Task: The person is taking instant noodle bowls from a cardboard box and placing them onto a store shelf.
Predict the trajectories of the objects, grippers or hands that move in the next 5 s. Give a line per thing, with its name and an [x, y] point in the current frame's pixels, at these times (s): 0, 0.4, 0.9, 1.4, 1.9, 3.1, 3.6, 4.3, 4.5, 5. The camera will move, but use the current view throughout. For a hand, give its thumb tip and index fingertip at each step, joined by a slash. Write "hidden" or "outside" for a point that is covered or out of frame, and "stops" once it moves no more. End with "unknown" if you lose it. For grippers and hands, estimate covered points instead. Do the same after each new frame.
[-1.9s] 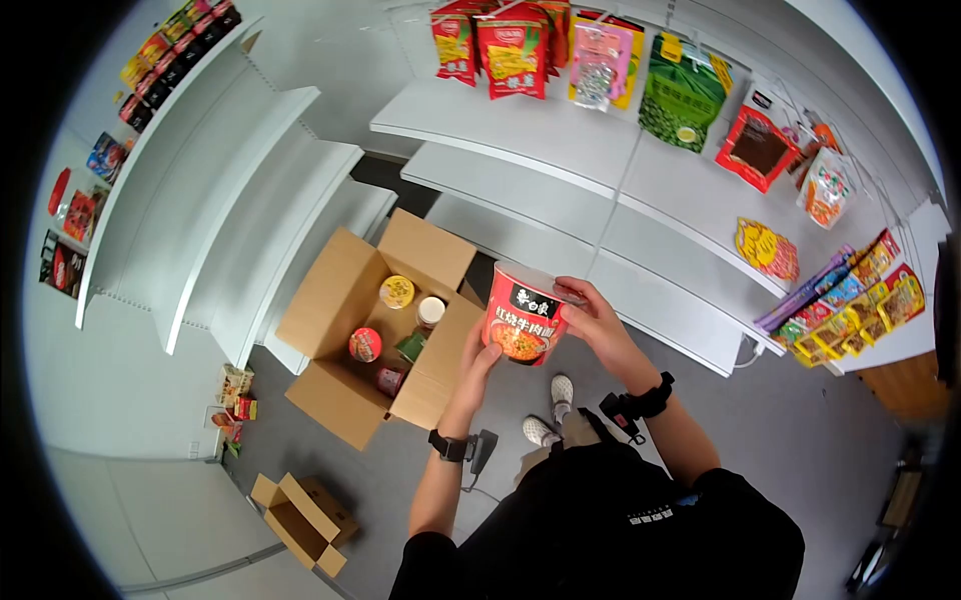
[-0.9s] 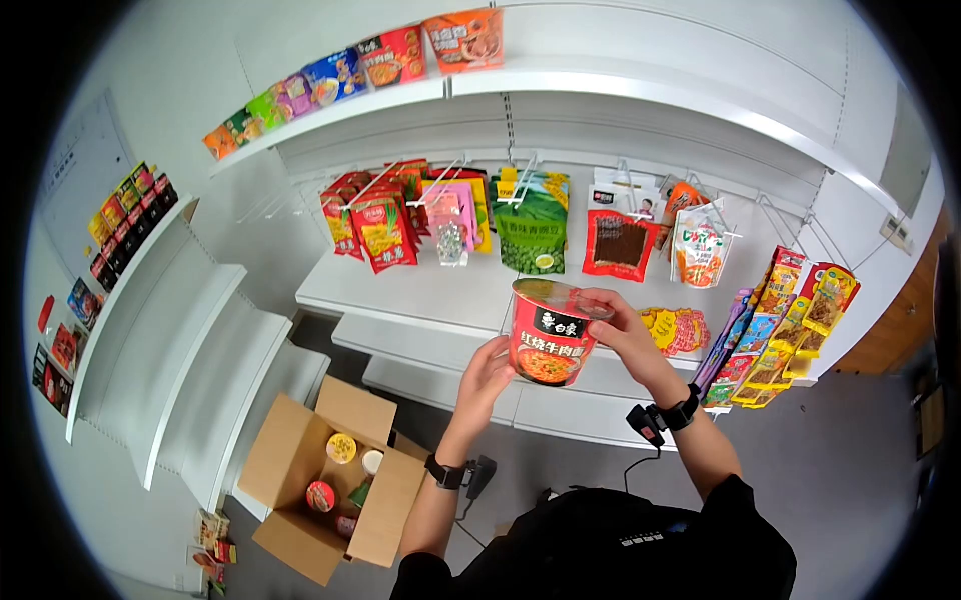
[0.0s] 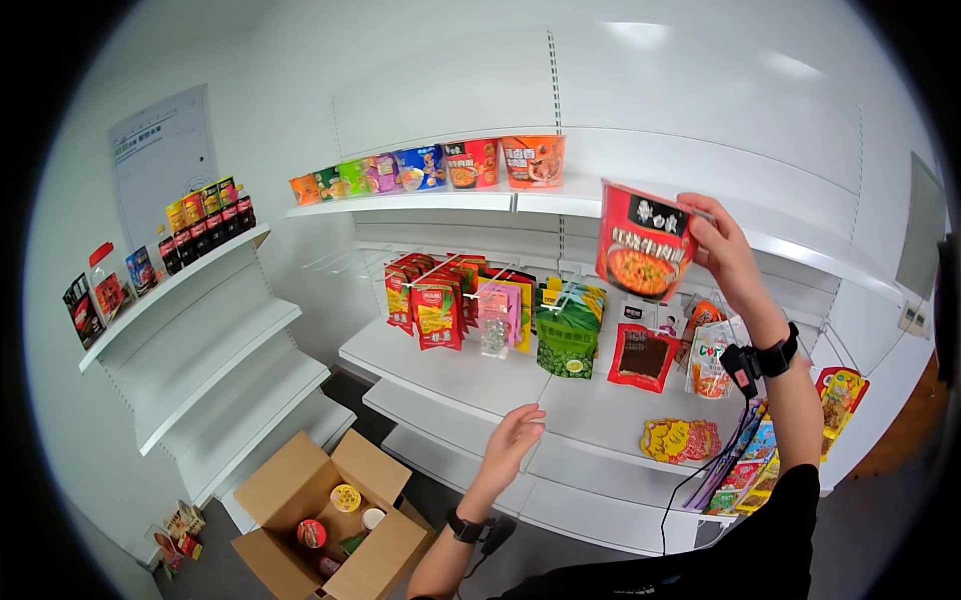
red noodle bowl with black label: [646, 243] [620, 177] [604, 169] [605, 166] [602, 166] [599, 159] stops
left hand: [536, 428]/[537, 408] [506, 428]/[503, 410] [472, 434]/[470, 415] [473, 438]/[469, 421] [470, 448]/[467, 433] [459, 481]/[461, 471] [443, 514]/[447, 508] [339, 578]/[342, 575] [319, 591]/[325, 589] [302, 583]/[310, 582]
right hand: [695, 218]/[681, 201] [644, 148]/[647, 143] [612, 136]/[625, 136] [620, 148]/[624, 136] [622, 147]/[623, 147] [631, 136]/[636, 144] [653, 263]/[667, 301] [494, 490]/[504, 509] [455, 497]/[465, 514] [400, 485]/[411, 500]

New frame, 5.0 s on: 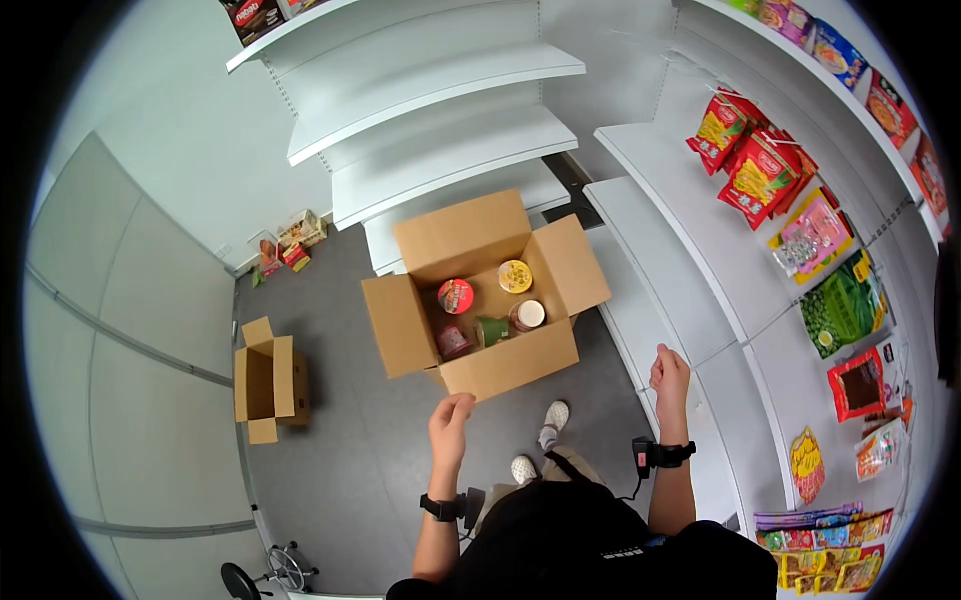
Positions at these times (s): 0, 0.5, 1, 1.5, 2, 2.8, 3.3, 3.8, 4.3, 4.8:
red noodle bowl with red lid: [455, 297] [455, 297] [455, 297] [455, 297] [455, 297] [458, 299] [468, 310] [470, 293] [468, 287] [510, 242]
left hand: [463, 400]/[472, 399] [486, 299]/[493, 301] [483, 283]/[490, 285] [450, 309]/[454, 314] [450, 306]/[452, 314] [451, 302]/[453, 311] [456, 317]/[457, 323] [460, 297]/[458, 305] [452, 294]/[452, 298] [484, 250]/[483, 255]
right hand: [662, 346]/[664, 370] [657, 263]/[660, 282] [619, 268]/[621, 279] [597, 292]/[597, 299] [550, 312]/[548, 318] [560, 321]/[557, 329] [566, 335]/[564, 343] [571, 342]/[569, 351] [558, 321]/[552, 328] [560, 284]/[553, 292]

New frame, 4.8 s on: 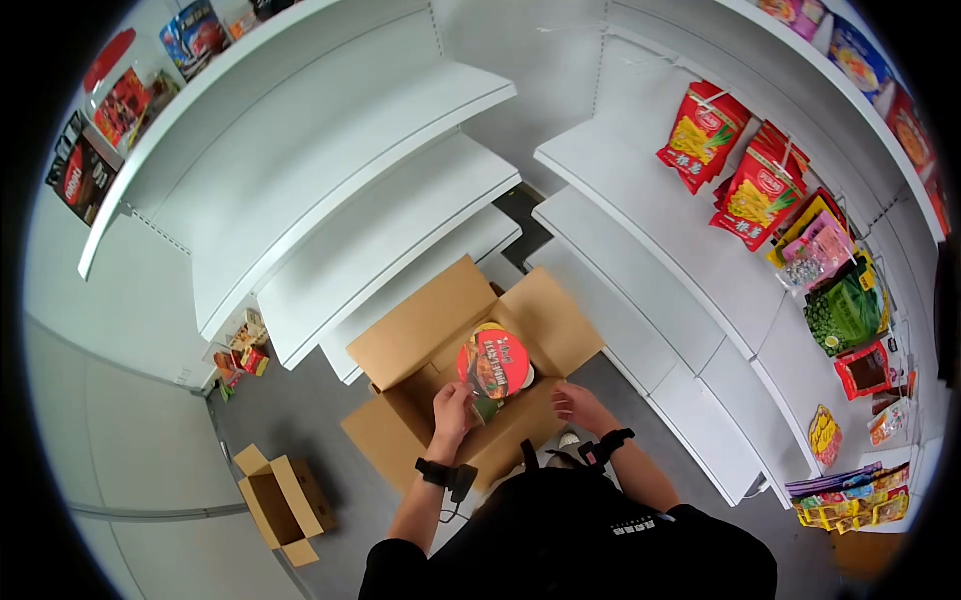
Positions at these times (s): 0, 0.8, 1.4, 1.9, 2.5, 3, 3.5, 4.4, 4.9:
red noodle bowl with red lid: [494, 364] [605, 361] [589, 404] [578, 488] [631, 510] [757, 530] [811, 520] hidden hidden
left hand: [469, 385]/[469, 389] [589, 391]/[589, 401] [567, 448]/[545, 417] [551, 533]/[539, 496] [598, 537]/[611, 505] [746, 508]/[748, 495] [805, 490]/[805, 489] [837, 583]/[851, 532] [844, 584]/[857, 540]
right hand: [561, 384]/[554, 392] [640, 371]/[619, 361] [639, 400]/[607, 403] [627, 489]/[601, 475] [699, 525]/[683, 508] [779, 567]/[800, 517] [813, 561]/[832, 530] unknown

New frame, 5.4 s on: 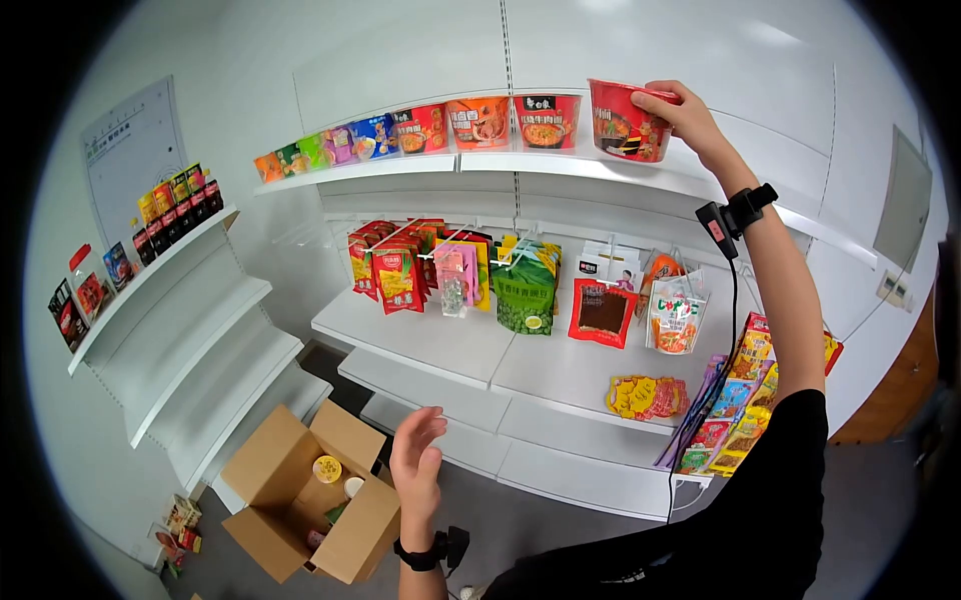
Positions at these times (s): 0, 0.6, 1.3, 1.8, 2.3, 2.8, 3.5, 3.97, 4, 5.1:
right hand: [639, 98]/[647, 92] [628, 105]/[646, 103] [622, 116]/[647, 110] [627, 117]/[645, 109] [624, 117]/[646, 103] [636, 112]/[654, 103] [579, 314]/[570, 309] [532, 404]/[524, 409] [528, 407]/[522, 413] [403, 470]/[403, 475]

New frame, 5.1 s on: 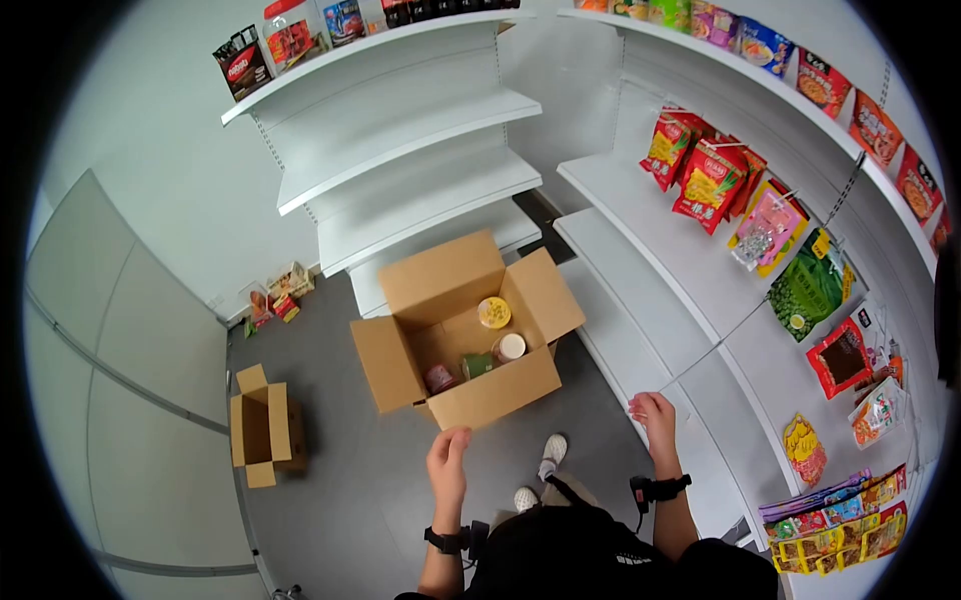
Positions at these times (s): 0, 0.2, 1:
left hand: [460, 434]/[466, 431] [443, 422]/[451, 421] [452, 350]/[455, 354]
right hand: [644, 395]/[637, 398] [619, 377]/[613, 380] [596, 328]/[591, 333]

